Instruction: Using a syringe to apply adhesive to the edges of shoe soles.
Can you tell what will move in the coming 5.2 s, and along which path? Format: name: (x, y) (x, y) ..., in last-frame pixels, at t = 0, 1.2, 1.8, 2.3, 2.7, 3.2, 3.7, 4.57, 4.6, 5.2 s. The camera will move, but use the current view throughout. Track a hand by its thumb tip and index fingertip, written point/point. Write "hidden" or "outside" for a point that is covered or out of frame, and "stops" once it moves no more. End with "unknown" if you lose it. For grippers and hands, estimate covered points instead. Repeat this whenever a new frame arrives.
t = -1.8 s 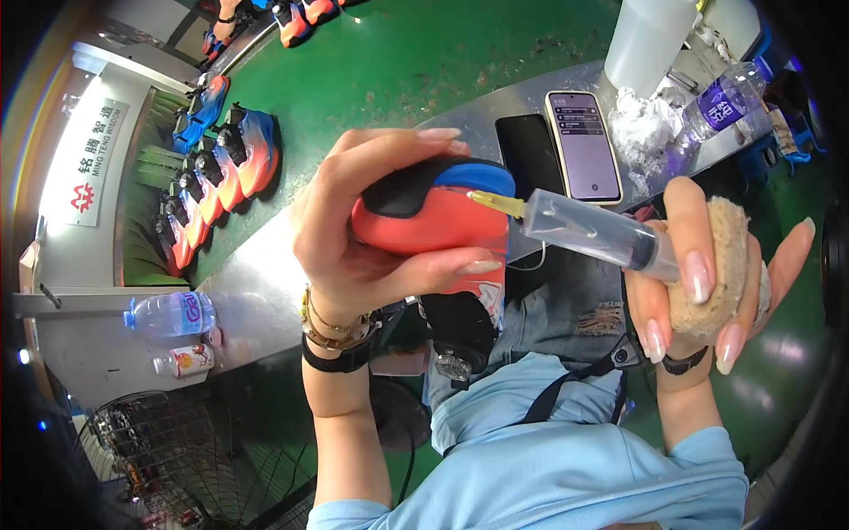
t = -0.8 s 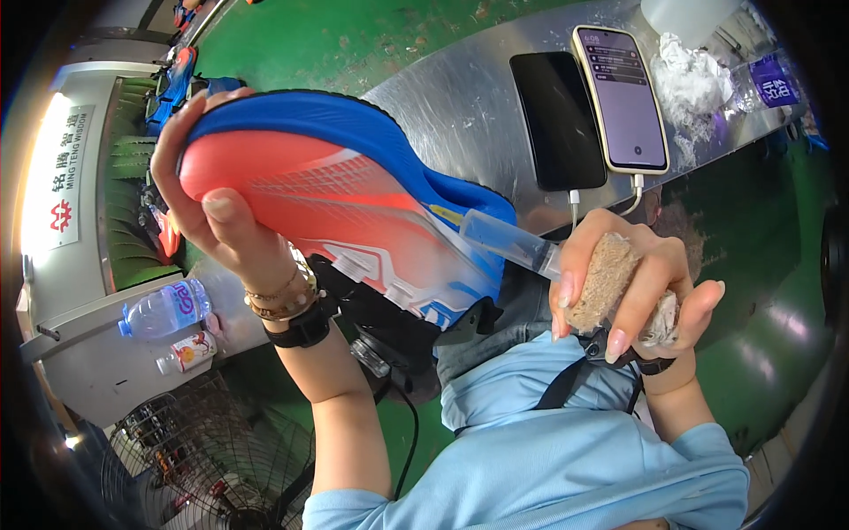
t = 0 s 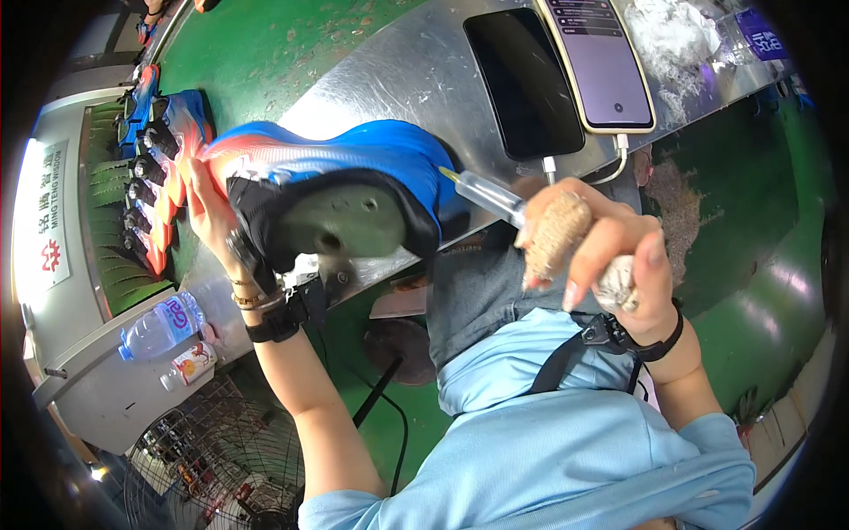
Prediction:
glue syringe held with a tan sponge: (496, 201) (524, 280) (644, 263) (625, 224) (614, 225) (782, 164) (741, 106) (731, 87) (731, 87) (742, 96)
coral and blue sneaker: (338, 192) (392, 230) (413, 185) (399, 129) (400, 114) (309, 77) (203, 99) (206, 105) stops
left hand: (193, 174)/(198, 159) (447, 347)/(461, 274) (512, 219)/(531, 144) (510, 118)/(519, 97) (502, 103)/(527, 95) (353, 69)/(417, 73) (221, 100)/(229, 89) outside outside (342, 362)/(353, 334)
right hand: (662, 237)/(570, 297) (724, 306)/(621, 360) (794, 404)/(694, 411) (710, 462)/(640, 382) (667, 413)/(622, 359) (807, 339)/(768, 264) (775, 194)/(742, 175) (795, 155)/(748, 155) (795, 159)/(748, 158) (772, 163)/(737, 148)

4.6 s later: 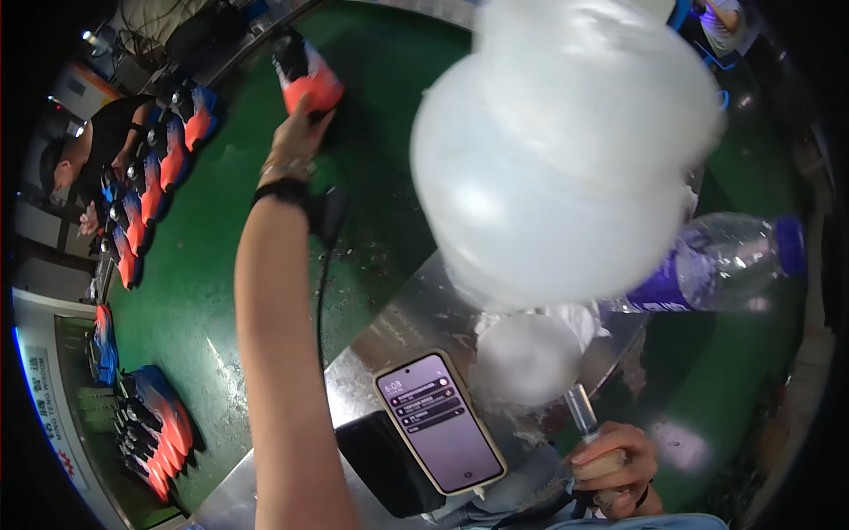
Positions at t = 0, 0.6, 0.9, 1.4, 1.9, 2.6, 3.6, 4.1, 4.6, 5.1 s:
glue syringe held with a tan sponge: (582, 411) (571, 461) (550, 474) outside outside outside outside outside outside outside
coral and blue sneaker: (305, 73) outside outside outside (359, 524) (303, 526) outside (332, 514) (370, 517) (375, 513)
left hand: (303, 94)/(313, 98) outside outside outside outside outside/(202, 528) (236, 525)/(253, 502) outside outside outside/(439, 521)
right hand: (620, 505)/(580, 488) (595, 504)/(567, 487) (570, 504)/(547, 491) unknown

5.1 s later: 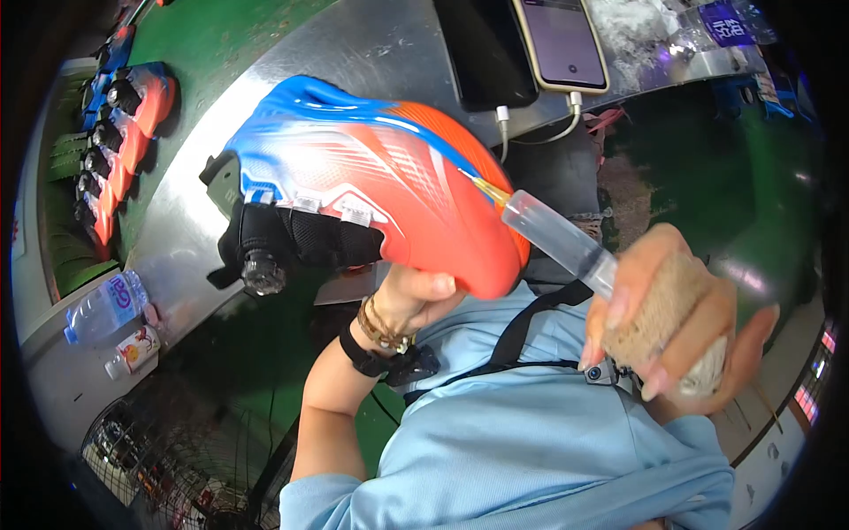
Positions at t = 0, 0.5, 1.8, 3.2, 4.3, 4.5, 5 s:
glue syringe held with a tan sponge: (560, 240) (629, 223) (669, 188) (407, 12) (720, 110) (717, 71) (731, 88)
coral and blue sneaker: (371, 185) (390, 144) (369, 83) (320, 200) (167, 40) stops
left hand: (443, 285)/(470, 201) (496, 185)/(506, 115) (455, 82)/(480, 79) (278, 205)/(261, 196) outside outside outside
right hand: (783, 302)/(654, 403) (787, 361)/(666, 395) (720, 413)/(644, 360) (412, 161)/(394, 111) (674, 131)/(676, 116) (732, 137)/(711, 114) (774, 178)/(757, 129)

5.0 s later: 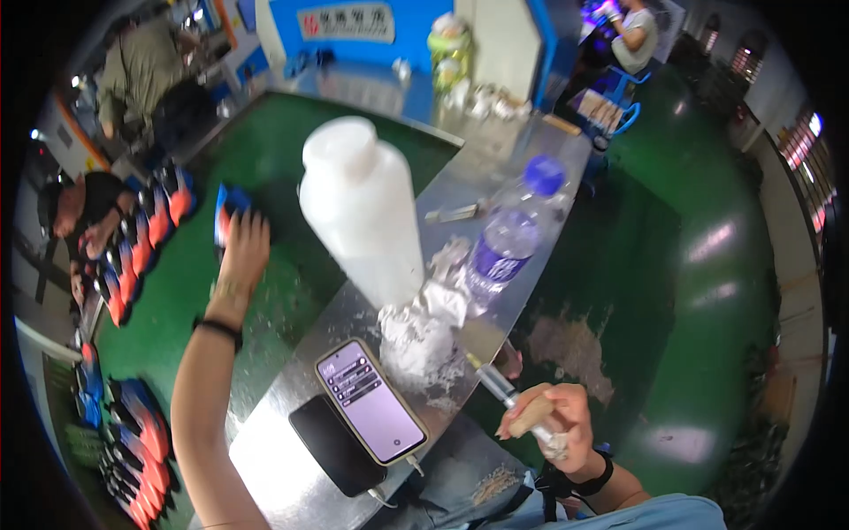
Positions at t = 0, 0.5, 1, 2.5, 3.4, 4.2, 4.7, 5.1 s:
glue syringe held with a tan sponge: (500, 386) (480, 402) outside outside (316, 528) outside outside outside
coral and blue sneaker: (233, 219) outside outside outside (252, 497) outside outside (306, 522)
left hand: (260, 243)/(262, 216) outside/(181, 517) outside outside/(153, 529) (191, 511)/(183, 500) outside outside/(364, 523) outside/(353, 480)
right hand: (578, 430)/(547, 392) (506, 429)/(491, 414) outside outside (366, 523)/outside outside outside outside

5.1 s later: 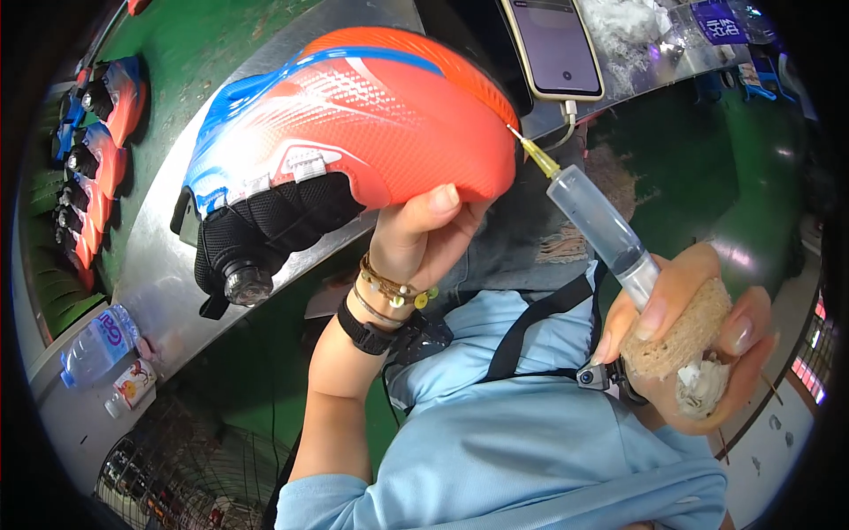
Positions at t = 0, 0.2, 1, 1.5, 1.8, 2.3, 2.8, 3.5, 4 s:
glue syringe held with a tan sponge: (602, 228) (610, 215) (575, 197) (702, 149) (717, 132) (666, 75) (737, 146) (742, 158) (722, 164)
coral and blue sneaker: (345, 146) (354, 128) (325, 68) (224, 35) (130, 80) (137, 73) stops
left hand: (435, 187)/(454, 114) (457, 149)/(463, 83) (434, 58)/(456, 56) (221, 38)/(278, 28) (134, 110)/(144, 106) (265, 236)/(243, 203) (255, 224)/(235, 200) (251, 222)/(232, 199) (423, 135)/(436, 104)
right hand: (774, 343)/(731, 334) (771, 369)/(721, 335) (705, 402)/(616, 361) (738, 362)/(729, 260) (746, 258)/(728, 186) (692, 108)/(671, 75) (749, 196)/(740, 161) (748, 205)/(746, 171) (731, 202)/(729, 175)

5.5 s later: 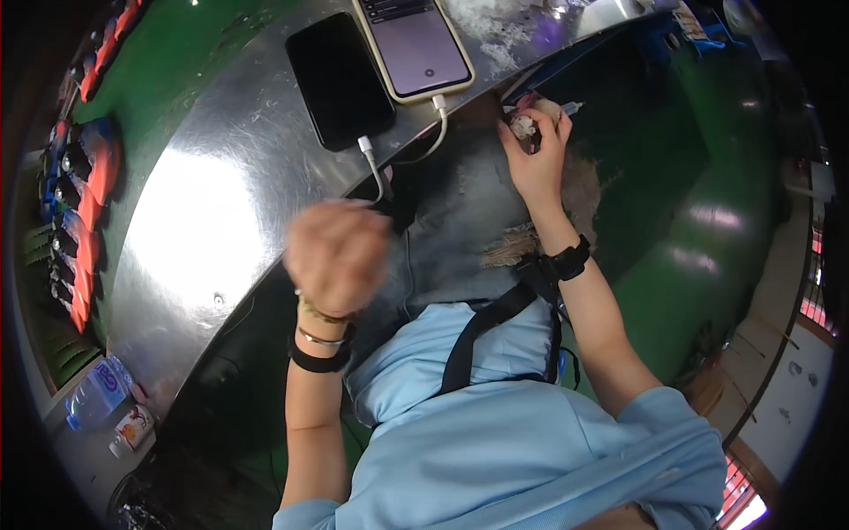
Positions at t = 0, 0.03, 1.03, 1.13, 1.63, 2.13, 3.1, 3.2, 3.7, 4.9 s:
glue syringe held with a tan sponge: (560, 111) (560, 111) (554, 99) (550, 103) (536, 91) (547, 99) (560, 138) (571, 137) (620, 175) hidden
left hand: (368, 217)/(376, 213) (403, 232)/(411, 235) (461, 122)/(456, 120) (470, 131)/(458, 144) (464, 116)/(431, 114) (435, 116)/(423, 106) (421, 166)/(407, 161) (415, 173)/(402, 153) (353, 268)/(350, 251) (303, 326)/(307, 323)
right hand: (505, 128)/(525, 111) (506, 129)/(526, 113) (529, 136)/(530, 131) (524, 147)/(528, 139) (509, 113)/(519, 105) (518, 125)/(526, 116) (521, 174)/(530, 166) (528, 173)/(537, 162) (572, 194)/(582, 186) (526, 282)/(525, 284)

